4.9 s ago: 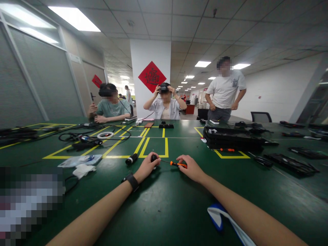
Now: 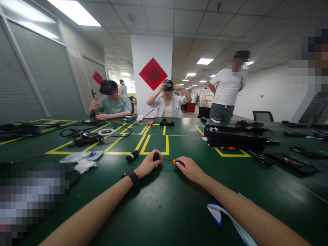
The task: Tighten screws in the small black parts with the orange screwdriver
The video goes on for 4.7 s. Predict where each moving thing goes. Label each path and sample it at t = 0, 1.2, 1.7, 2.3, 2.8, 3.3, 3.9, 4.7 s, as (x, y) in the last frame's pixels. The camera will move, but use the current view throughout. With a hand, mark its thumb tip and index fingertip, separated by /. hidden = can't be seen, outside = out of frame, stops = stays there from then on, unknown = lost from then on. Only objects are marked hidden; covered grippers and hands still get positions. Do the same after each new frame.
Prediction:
left hand: (162, 161)/(162, 157) (162, 160)/(162, 156) (162, 158)/(161, 156) (163, 159)/(162, 157) (163, 158)/(164, 150) (164, 158)/(162, 159) stops

